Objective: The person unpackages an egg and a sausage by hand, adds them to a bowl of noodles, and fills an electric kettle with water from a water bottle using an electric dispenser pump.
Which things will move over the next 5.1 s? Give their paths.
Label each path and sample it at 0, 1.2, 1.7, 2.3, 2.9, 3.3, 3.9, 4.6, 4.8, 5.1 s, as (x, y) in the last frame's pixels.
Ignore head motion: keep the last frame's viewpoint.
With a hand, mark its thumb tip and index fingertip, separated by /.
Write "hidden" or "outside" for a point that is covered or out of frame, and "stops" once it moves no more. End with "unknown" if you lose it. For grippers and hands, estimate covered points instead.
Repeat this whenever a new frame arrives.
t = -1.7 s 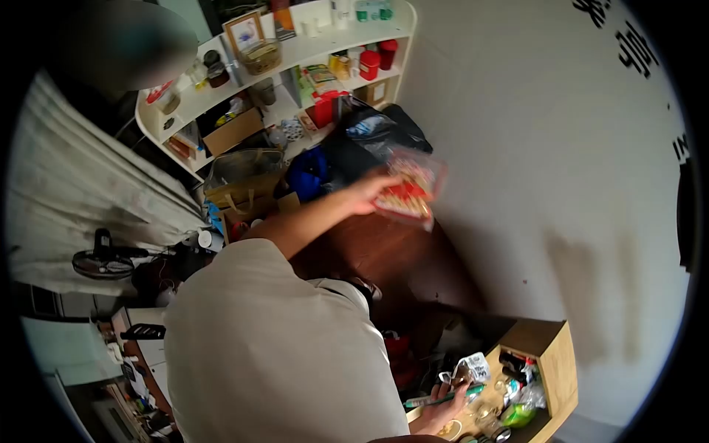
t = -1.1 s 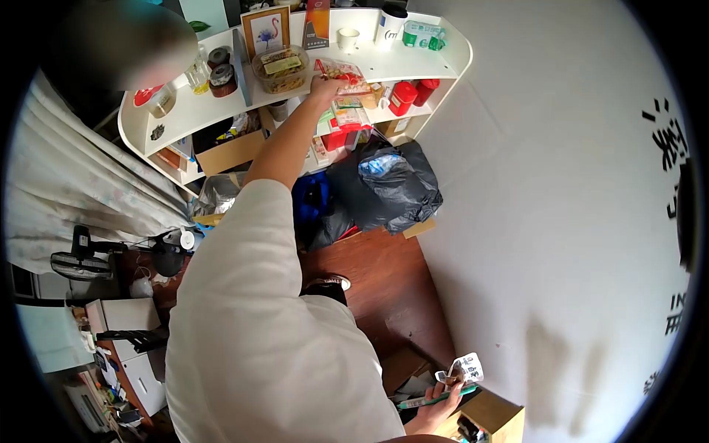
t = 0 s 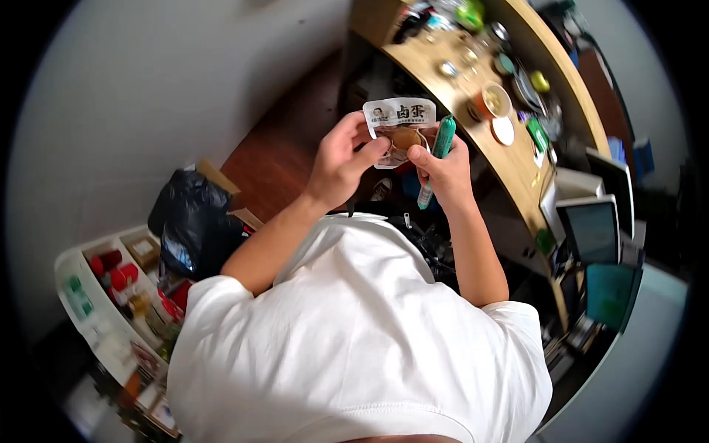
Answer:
white and clear egg pouch: (401, 128) (535, 100) (500, 110) (491, 116) (491, 117) (489, 113) (487, 114) (492, 116) (493, 119) (494, 122)
brown braised egg: (405, 140) (551, 105) (518, 100) (504, 111) stops
green sausage wrapper: (438, 158) (581, 126) (545, 111) (519, 116) (513, 115) (519, 115) (512, 114) (516, 116) stops
left hand: (385, 139)/(384, 114) (545, 77)/(544, 78) (526, 95)/(521, 97) (510, 101)/(507, 104) (511, 96)/(506, 96) (507, 95)/(501, 95) (501, 96)/(496, 100) (502, 89)/(496, 95) (497, 93)/(494, 100) (506, 96)/(505, 103)
right hand: (406, 145)/(413, 134) (580, 107)/(570, 109) (534, 95)/(528, 100) (515, 99)/(510, 105) (510, 95)/(505, 107) (512, 93)/(508, 106) (509, 95)/(506, 104) (516, 96)/(514, 109) stops

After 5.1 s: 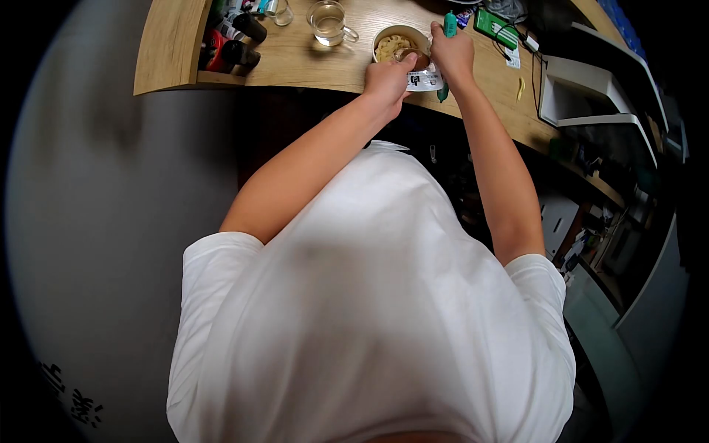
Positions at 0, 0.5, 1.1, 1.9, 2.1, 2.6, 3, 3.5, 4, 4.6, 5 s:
white and clear egg pouch: (422, 75) (414, 75) (413, 68) (498, 199) (491, 204) (485, 173) hidden hidden hidden hidden hidden
green sausage wrapper: (448, 58) (436, 55) (453, 68) (493, 228) (485, 226) (474, 199) (531, 200) (481, 180) (415, 99) (458, 151) (448, 96)
left hand: (406, 51)/(412, 58) (408, 58)/(396, 63) (410, 60)/(397, 57) (450, 150)/(452, 144) (455, 154)/(455, 151) (469, 157)/(468, 155) (536, 214)/(557, 198) (480, 193)/(479, 193) (408, 128)/(401, 122) (454, 108)/(455, 105) (427, 102)/(428, 90)
right hand: (433, 24)/(438, 39) (418, 25)/(428, 37) (425, 41)/(430, 48) (504, 209)/(503, 209) (494, 210)/(491, 213) (481, 187)/(479, 195) (529, 207)/(543, 184) (496, 181)/(500, 172) (421, 97)/(428, 95) (462, 182)/(469, 158) (449, 103)/(450, 67)

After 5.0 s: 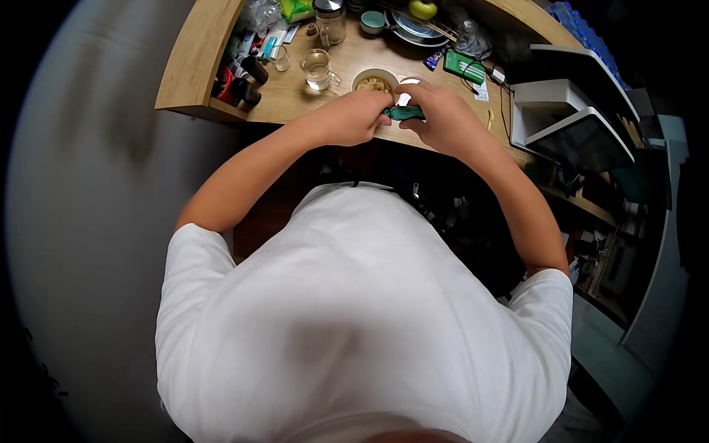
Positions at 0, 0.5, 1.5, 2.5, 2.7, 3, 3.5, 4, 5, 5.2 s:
green sausage wrapper: (401, 113) (381, 146) (425, 169) (394, 176) (408, 150) (426, 112) (391, 91) (383, 87) (378, 88) (376, 85)
green sausage wrapper: hidden hidden hidden hidden hidden (357, 113) (377, 126) (395, 125) (385, 126) (385, 126)
left hand: (386, 121)/(387, 112) (390, 132)/(387, 145) (412, 174)/(404, 158) (404, 170)/(392, 187) (341, 186)/(314, 182) (391, 144)/(375, 114) (380, 79)/(385, 88) (389, 80)/(397, 93) (386, 84)/(390, 94) (385, 83)/(390, 92)
right hand: (401, 116)/(398, 87) (382, 173)/(382, 111) (420, 128)/(408, 169) (386, 211)/(397, 146) (433, 162)/(436, 177) (428, 135)/(418, 82) (398, 106)/(412, 116) (401, 88)/(405, 111) (385, 94)/(389, 111) (389, 92)/(395, 108)

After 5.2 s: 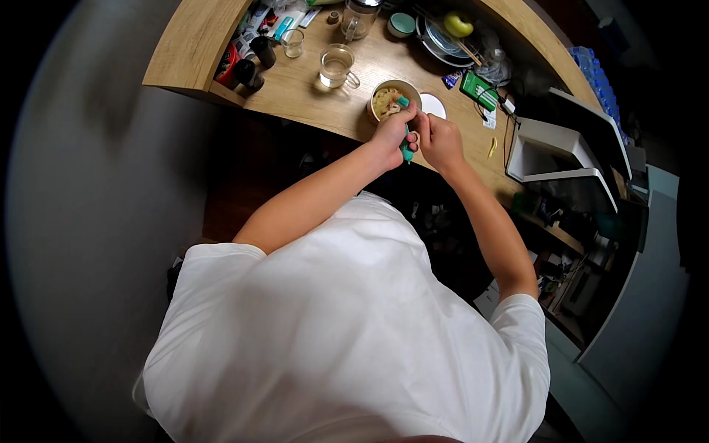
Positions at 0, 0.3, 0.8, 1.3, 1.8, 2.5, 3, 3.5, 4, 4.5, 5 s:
green sausage wrapper: (404, 103) (412, 111) (419, 117) (421, 123) (418, 117) (417, 117) (415, 114) (416, 112) (414, 110) (414, 111) (406, 111)
green sausage wrapper: (407, 150) (405, 150) (405, 154) (401, 159) (406, 159) (399, 163) (412, 159) (415, 158) (403, 157) (377, 152) (370, 145)
pink sausage half: hidden (396, 98) (407, 103) (402, 103) (406, 108) (399, 105) (403, 108) (399, 99) (395, 100) (394, 102) (389, 103)
left hand: (415, 105)/(419, 115) (414, 108)/(416, 116) (418, 111)/(420, 124) (420, 116)/(421, 129) (413, 113)/(419, 127) (418, 118)/(422, 127) (414, 113)/(420, 122) (415, 111)/(421, 121) (415, 116)/(420, 126) (389, 122)/(393, 129) (381, 120)/(382, 128)

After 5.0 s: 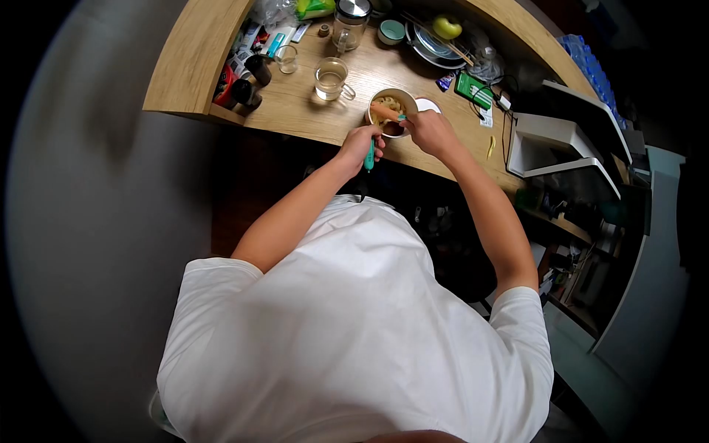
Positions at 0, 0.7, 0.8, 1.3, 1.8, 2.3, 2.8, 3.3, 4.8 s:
green sausage wrapper: (402, 119) (461, 131) (484, 163) (466, 246) hidden hidden hidden hidden hidden
green sausage wrapper: (370, 155) (372, 154) (379, 153) (432, 183) (448, 193) (421, 142) (406, 120) (402, 115) (401, 115)
left hand: (378, 129)/(380, 137) (375, 136)/(380, 135) (380, 143)/(388, 135) (439, 174)/(439, 168) (455, 187)/(454, 172) (433, 138)/(433, 133) (409, 106)/(426, 120) (418, 113)/(421, 125) (414, 108)/(430, 119)
right hand: (405, 121)/(412, 124) (469, 138)/(457, 128) (489, 172)/(487, 159) (466, 247)/(467, 247) (496, 221)/(488, 232) (429, 159)/(422, 168) (416, 137)/(420, 149) (410, 147)/(414, 148) (410, 136)/(413, 146)

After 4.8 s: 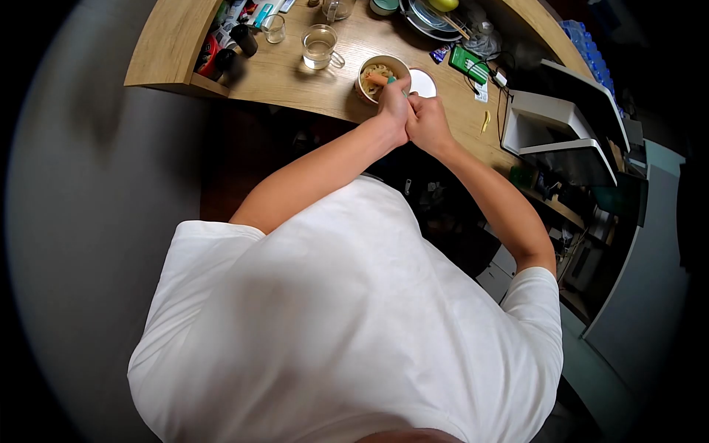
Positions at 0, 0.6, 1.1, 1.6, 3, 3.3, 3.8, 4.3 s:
green sausage wrapper: (392, 82) (393, 82) (397, 82) (409, 91) (411, 95) (420, 101) (410, 95) (411, 90)
right hand: (401, 104)/(405, 115) (408, 98)/(415, 123) (404, 92)/(405, 116) (413, 107)/(408, 118) (414, 104)/(422, 115) (420, 93)/(413, 103) (410, 93)/(406, 104) (415, 92)/(413, 106)

